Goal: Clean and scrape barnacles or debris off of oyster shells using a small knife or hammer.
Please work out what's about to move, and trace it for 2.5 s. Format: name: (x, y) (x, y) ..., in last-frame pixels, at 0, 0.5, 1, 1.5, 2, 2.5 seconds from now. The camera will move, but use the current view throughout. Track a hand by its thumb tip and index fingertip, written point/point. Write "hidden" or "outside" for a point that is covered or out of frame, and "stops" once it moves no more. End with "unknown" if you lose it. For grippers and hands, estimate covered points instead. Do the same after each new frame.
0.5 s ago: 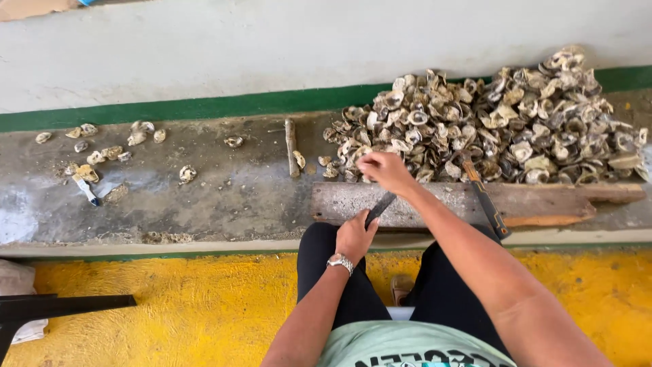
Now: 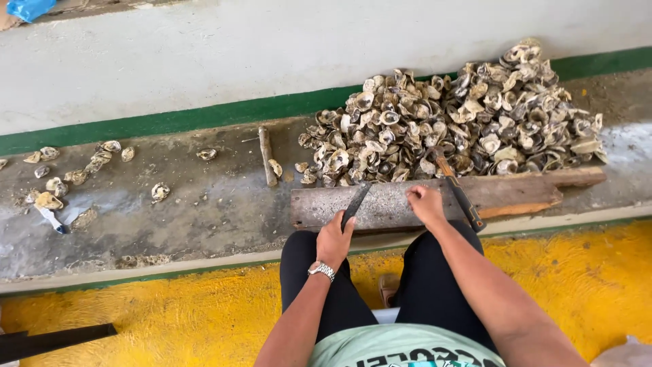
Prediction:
dark-bladed knife: (354, 206) (352, 201) (351, 199) stops
hammer with black-wrapped handle: (455, 189) (455, 189) (455, 189) (455, 189) (455, 187) (460, 164)
pale oyster shell: hidden hidden (378, 157) (399, 178) (387, 194) (387, 194)
left hand: (354, 219)/(345, 213) (352, 214)/(344, 210) (351, 211)/(342, 208) (344, 209)/(336, 204) (348, 215)/(338, 204) (347, 216)/(333, 203)
right hand: (410, 195)/(407, 191) (395, 181)/(394, 180) (374, 167)/(375, 155) (396, 181)/(395, 177) (451, 188)/(459, 175) (463, 164)/(449, 164)

